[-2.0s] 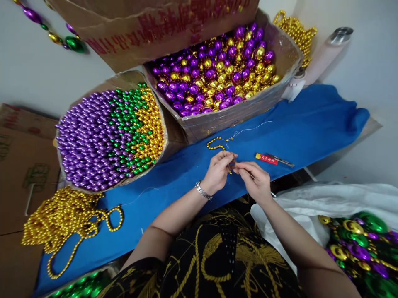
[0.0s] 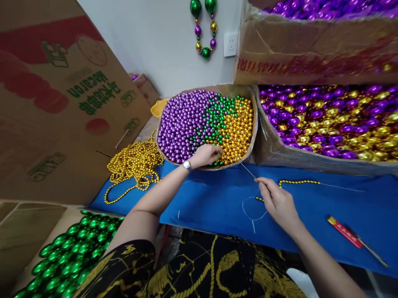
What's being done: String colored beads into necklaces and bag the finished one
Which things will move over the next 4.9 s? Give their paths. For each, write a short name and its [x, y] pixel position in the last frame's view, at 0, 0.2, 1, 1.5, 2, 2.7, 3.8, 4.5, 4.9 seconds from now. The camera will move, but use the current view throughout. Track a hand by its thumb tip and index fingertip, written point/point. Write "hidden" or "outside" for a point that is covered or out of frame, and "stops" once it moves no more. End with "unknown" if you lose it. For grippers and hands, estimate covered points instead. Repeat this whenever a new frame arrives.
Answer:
long beading needle: [248, 171] [248, 170] [254, 171] [279, 174] [284, 174] [280, 165] [250, 175] [252, 170] [251, 169]
small green bead: hidden [229, 152] [245, 154] [291, 185] [296, 183] [292, 179] [255, 180] stops
medium gold bead: hidden hidden hidden hidden hidden [266, 138] [241, 161] [253, 173] [251, 171]
left hand: [220, 155]/[223, 154] [228, 151]/[231, 150] [242, 158]/[242, 153] [301, 118]/[301, 119] [308, 134]/[310, 135] [269, 133]/[271, 130] [244, 165]/[242, 156] [221, 134]/[223, 133] [230, 139]/[232, 141]
right hand: [260, 186]/[254, 181] [260, 186]/[253, 181] [268, 188]/[261, 184] [291, 192]/[285, 188] [295, 192]/[289, 188] [291, 190]/[289, 185] [259, 188]/[256, 186] stops

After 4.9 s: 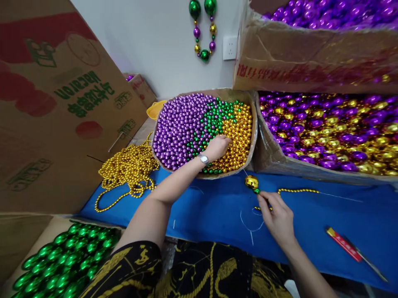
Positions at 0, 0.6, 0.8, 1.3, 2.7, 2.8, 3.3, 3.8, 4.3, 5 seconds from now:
long beading needle: [251, 180] [246, 181] [244, 181] [239, 181] hidden hidden hidden [205, 206] [208, 206] [220, 207]
small green bead: [256, 190] [252, 190] [250, 189] [246, 191] hidden hidden hidden [249, 209] stops
medium gold bead: [251, 182] [246, 181] [243, 179] [239, 180] [245, 197] [245, 198] [245, 204] [246, 211] stops
small purple bead: hidden hidden hidden [223, 159] [241, 195] [240, 199] [238, 217] stops
large green bead: hidden hidden hidden hidden hidden hidden hidden [72, 233] [182, 189] [202, 204]
left hand: [229, 147]/[231, 148] [204, 139]/[209, 141] [212, 140]/[215, 139] [222, 158]/[221, 157] [236, 200]/[237, 197] [235, 206]/[237, 202] [124, 238]/[122, 238] [71, 233]/[71, 228] [173, 186]/[182, 183] [200, 212]/[202, 191]
right hand: [260, 199]/[258, 196] [255, 197]/[252, 194] [254, 196]/[250, 193] [251, 199]/[247, 196] [247, 202]/[245, 193] [241, 205]/[237, 195] unknown

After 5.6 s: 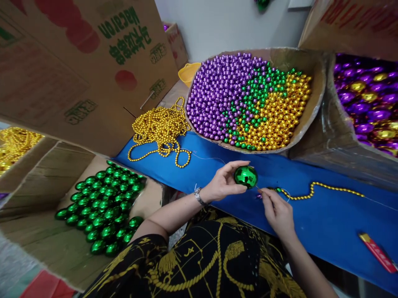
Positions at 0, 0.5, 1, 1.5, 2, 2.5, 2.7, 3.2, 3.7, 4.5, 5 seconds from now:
long beading needle: [256, 186] [256, 187] [257, 185] [260, 187] [265, 178] [270, 169] [275, 173] [277, 168] [273, 170] [299, 172] [316, 174]
large green bead: [246, 176] [244, 175] [246, 175] [251, 175] [252, 179] [276, 178] [278, 180] [280, 177] [278, 179] [278, 184] [293, 183]
small gold bead: hidden hidden hidden hidden hidden hidden hidden [276, 145] [272, 153] [280, 177] hidden
left hand: [247, 193]/[248, 164] [247, 186]/[247, 164] [250, 186]/[250, 162] [255, 189]/[254, 164] [254, 191]/[258, 168] [267, 141]/[272, 140] [271, 142]/[276, 143] [277, 143]/[278, 143] [274, 153]/[276, 149] [280, 179]/[283, 178] outside
right hand: [263, 195]/[258, 191] [264, 196]/[259, 192] [264, 197]/[260, 192] [268, 197]/[261, 192] [264, 195]/[259, 191] [283, 195]/[276, 191] [287, 196]/[281, 192] [290, 195]/[284, 191] [290, 197]/[284, 191] [286, 190]/[280, 182] [305, 186]/[294, 181]

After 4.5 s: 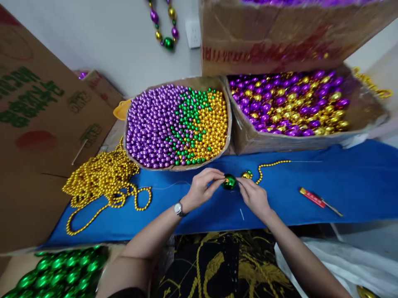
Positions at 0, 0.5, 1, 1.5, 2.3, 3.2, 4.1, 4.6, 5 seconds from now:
long beading needle: [239, 165] [250, 161] [246, 160] [197, 182] [342, 201] hidden [227, 193] stops
small green bead: [243, 181] [243, 181] [243, 181] [243, 181] [243, 181] [231, 170] [240, 164] stops
large green bead: [229, 182] [239, 176] [239, 176] [227, 176] [211, 176] [203, 174] hidden hidden hidden
medium purple bead: hidden hidden [272, 104] [225, 199] hidden hidden [203, 179] [202, 185] [200, 186]
left hand: [224, 180]/[226, 178] [279, 112]/[278, 115] [273, 110]/[281, 101] [234, 205]/[233, 200] [212, 193]/[216, 189] [204, 189]/[212, 179] [198, 175]/[202, 172] [200, 187]/[201, 171] [198, 186]/[200, 175]
right hand: [240, 183]/[235, 178] [247, 175]/[239, 174] [247, 175]/[240, 174] [223, 187]/[216, 186] outside [232, 172]/[232, 168] [243, 211]/[237, 207] [245, 206]/[239, 202] [247, 206]/[241, 201]

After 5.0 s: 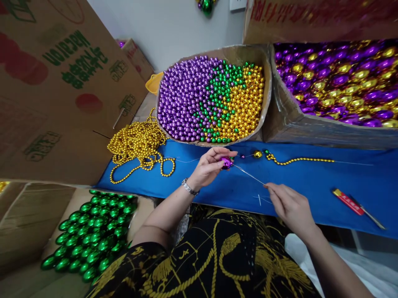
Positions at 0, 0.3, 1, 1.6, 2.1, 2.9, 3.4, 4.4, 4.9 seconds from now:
long beading needle: [249, 175] [249, 175] [244, 169] [255, 159] [258, 162] [286, 155] [277, 144] [257, 153] [254, 155]
medium purple bead: [226, 163] [234, 166] [247, 170] [263, 167] [265, 168] [293, 164] [287, 155] [265, 163] [263, 163]
small green bead: hidden hidden hidden [240, 141] [252, 149] [287, 156] [280, 147] [259, 156] [256, 158]
medium gold bead: hidden hidden hidden hidden hidden hidden [265, 119] [251, 140] [246, 143]
left hand: [225, 162]/[227, 152] [239, 172]/[238, 160] [236, 156]/[239, 145] [239, 138]/[242, 137] [254, 149]/[260, 142] [331, 105]/[341, 101] [265, 120]/[269, 113] [257, 144]/[252, 136] [252, 148]/[248, 139]
right hand: [270, 192]/[265, 187] [264, 188]/[258, 183] [263, 185]/[256, 182] [271, 180]/[265, 175] [276, 179]/[269, 176] [302, 174]/[293, 171] [293, 167]/[289, 164] [274, 171]/[270, 167] [271, 172]/[268, 168]

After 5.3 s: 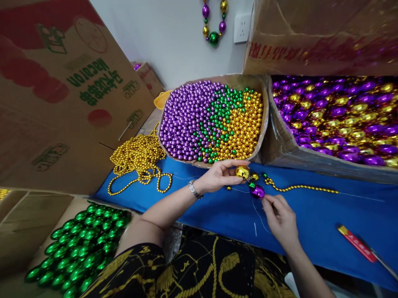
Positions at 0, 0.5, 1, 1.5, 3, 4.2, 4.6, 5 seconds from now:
medium purple bead: [257, 192] [254, 192] [254, 193] [257, 191] [257, 197] [234, 209] [234, 207] [237, 201]
small green bead: [252, 185] [248, 184] [248, 186] [252, 184] [253, 192] [244, 213] hidden hidden
medium gold bead: [242, 172] [238, 171] [237, 173] [245, 174] [249, 184] hidden hidden [237, 212]
left hand: [242, 183]/[249, 164] [240, 181]/[245, 164] [239, 178]/[242, 166] [206, 143]/[209, 145] [248, 182]/[248, 176] unknown
right hand: [264, 202]/[261, 199] [261, 203]/[258, 198] [260, 204]/[257, 201] [263, 203]/[260, 199] [262, 206]/[260, 200] [249, 212]/[243, 208] [239, 211]/[232, 206] [242, 212]/[232, 205]

